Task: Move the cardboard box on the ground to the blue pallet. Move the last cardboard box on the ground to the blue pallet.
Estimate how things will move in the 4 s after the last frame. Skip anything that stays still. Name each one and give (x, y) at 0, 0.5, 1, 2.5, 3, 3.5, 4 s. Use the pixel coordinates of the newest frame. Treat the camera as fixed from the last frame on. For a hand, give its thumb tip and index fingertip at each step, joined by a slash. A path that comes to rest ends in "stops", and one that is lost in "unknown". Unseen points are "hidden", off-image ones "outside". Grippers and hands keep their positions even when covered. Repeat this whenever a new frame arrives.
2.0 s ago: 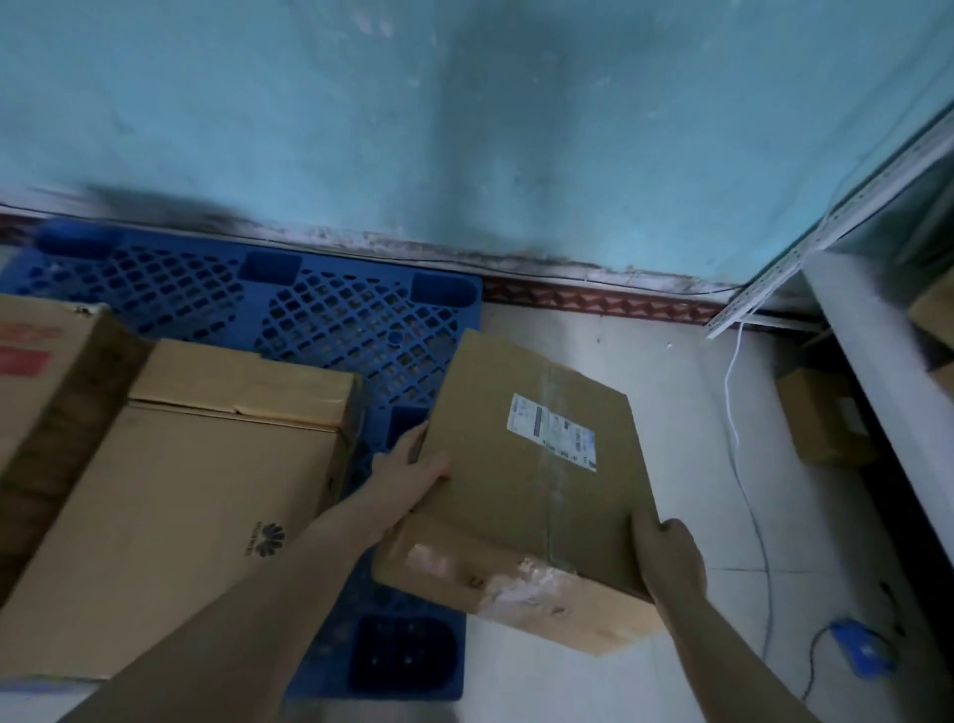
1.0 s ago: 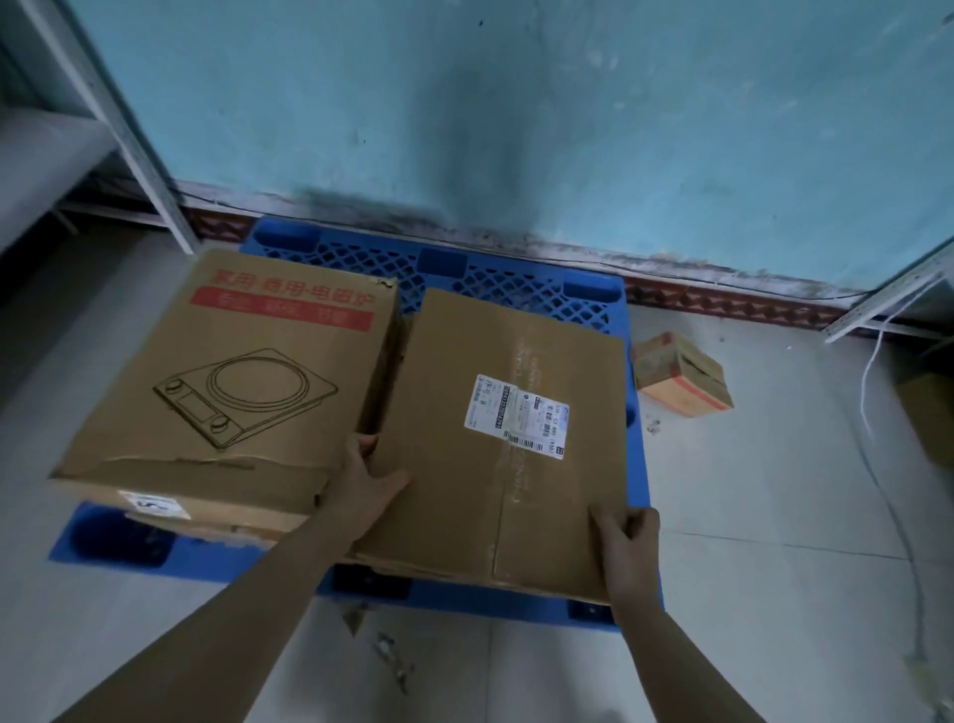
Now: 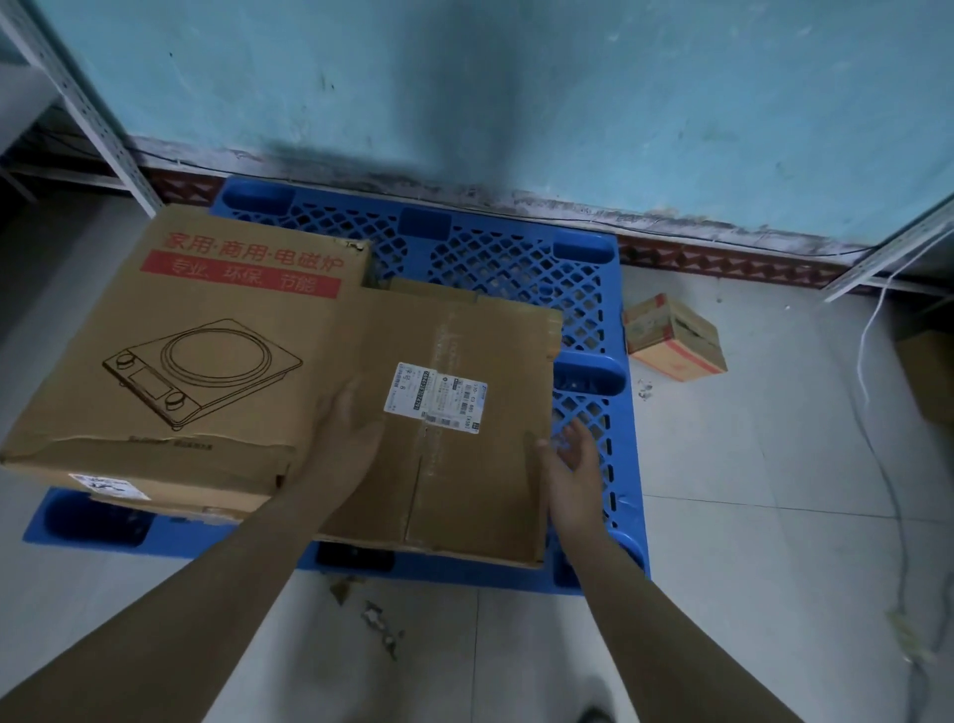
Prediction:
small narrow cardboard box with orange edges: (674, 338) (674, 338) (674, 338) (678, 334) (697, 315) (692, 284) (670, 225)
left hand: (378, 410)/(356, 369) (632, 235)/(630, 226) (617, 281)/(617, 276) (671, 351)/(669, 358) (689, 322)/(676, 323) (671, 287)/(645, 278) (637, 217)/(607, 209)
right hand: (543, 436)/(574, 415) (801, 290)/(799, 277) (730, 249)/(727, 246) (650, 314)/(649, 321) (673, 292)/(673, 295) (665, 251)/(669, 246) (641, 177)/(640, 177)

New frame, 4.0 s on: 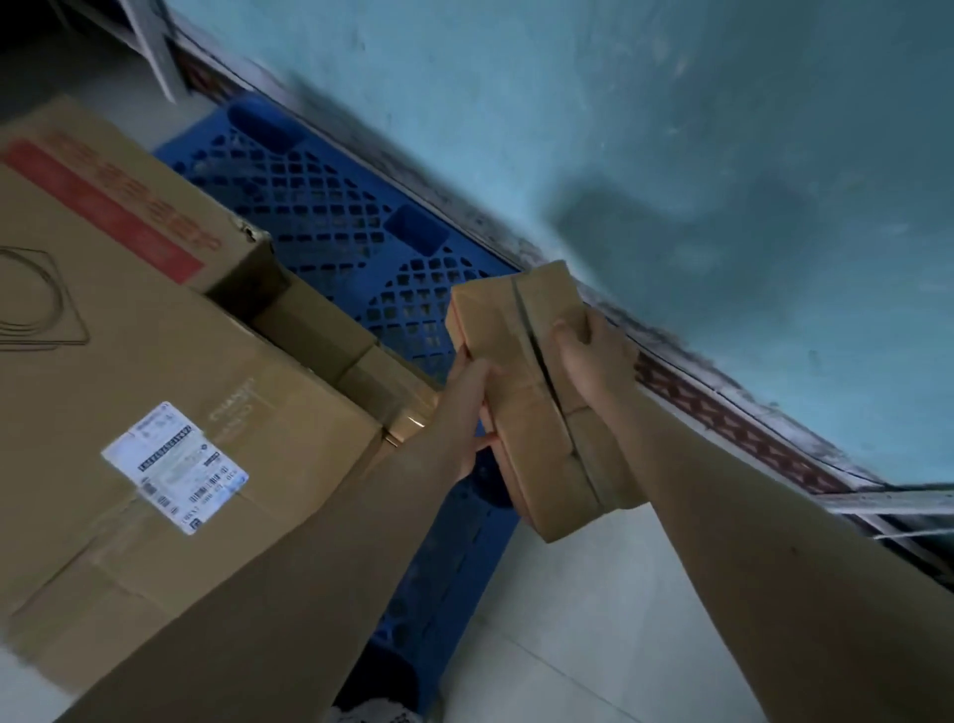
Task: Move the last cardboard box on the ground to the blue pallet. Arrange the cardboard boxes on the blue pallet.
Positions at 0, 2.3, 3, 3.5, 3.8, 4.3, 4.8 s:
taped CHANDO cardboard box with white label: (179, 499) (179, 499) (179, 499) (179, 499) (179, 499) (188, 537) (148, 533)
small narrow cardboard box with orange edges: (544, 400) (319, 307) (319, 306) (319, 306) (319, 306) hidden hidden
flat Huawei cardboard box: (350, 365) (350, 365) (350, 365) (350, 365) (350, 365) (314, 514) (261, 514)
left hand: (500, 374)/(488, 340) (200, 249)/(220, 252) outside outside outside (31, 558)/(27, 512) outside
right hand: (560, 318)/(580, 310) (408, 331)/(447, 354) (179, 486)/(243, 468) outside outside/(88, 720) (180, 669)/(199, 674) (137, 677)/(179, 691)

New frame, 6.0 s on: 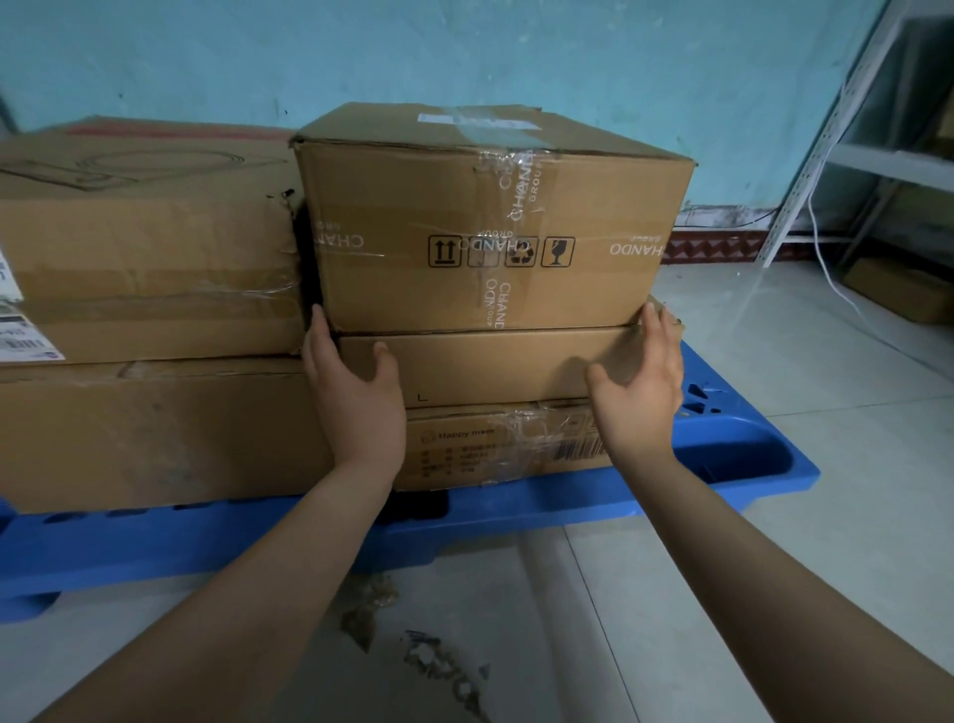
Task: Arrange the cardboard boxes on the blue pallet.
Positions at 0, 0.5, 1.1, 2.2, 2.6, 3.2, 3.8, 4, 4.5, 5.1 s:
induction cooker box with red stripe: (149, 241) (149, 241) (149, 241) (149, 241) (149, 241) (149, 241) (149, 241) (149, 241) (135, 248) (172, 256)
left hand: (377, 341)/(310, 306) (368, 356)/(321, 315) (359, 457)/(352, 411) (326, 444)/(332, 423) (32, 449)/(1, 435) outside outside outside outside outside
right hand: (594, 364)/(653, 302) (589, 358)/(649, 303) (606, 439)/(631, 408) (591, 449)/(638, 433) (438, 401)/(475, 382) (443, 426)/(474, 390) (449, 423)/(478, 391) (515, 388)/(559, 361) (610, 305)/(641, 280) (596, 320)/(626, 298)

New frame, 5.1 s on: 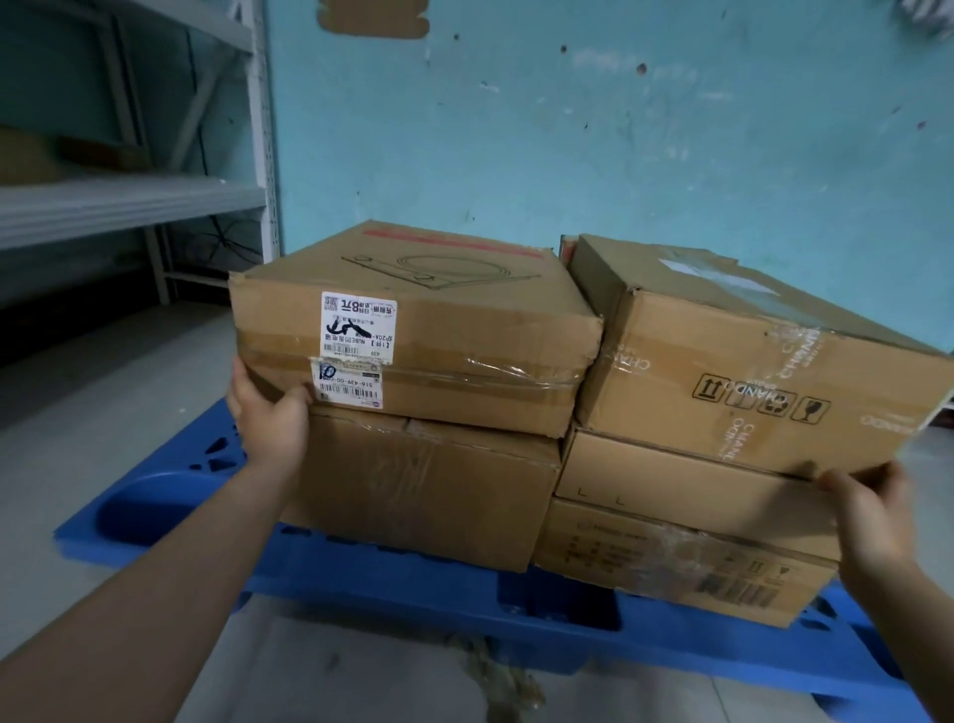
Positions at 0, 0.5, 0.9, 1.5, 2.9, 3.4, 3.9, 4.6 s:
taped CHANDO cardboard box with white label: (753, 358) (753, 358) (753, 358) (753, 358) (763, 359) (771, 370) (788, 371) (788, 371)
flat Huawei cardboard box: (701, 492) (701, 492) (701, 492) (701, 492) (701, 492) (710, 492) (716, 496) (723, 497)
induction cooker box with red stripe: (417, 331) (407, 325) (423, 326) (434, 323) (401, 320) stops
left hand: (301, 391)/(241, 352) (296, 405)/(266, 354) (292, 398)/(264, 352) (279, 392)/(240, 348) (627, 425)/(597, 367) (613, 467)/(588, 391) (614, 468)/(591, 404) (584, 459)/(583, 416)
right hand: (816, 470)/(844, 454) (820, 480)/(844, 453) (589, 456)/(588, 430) (510, 415)/(570, 389) (858, 493)/(901, 461) (868, 499)/(854, 443) (855, 520)/(864, 485) (843, 521)/(865, 485)

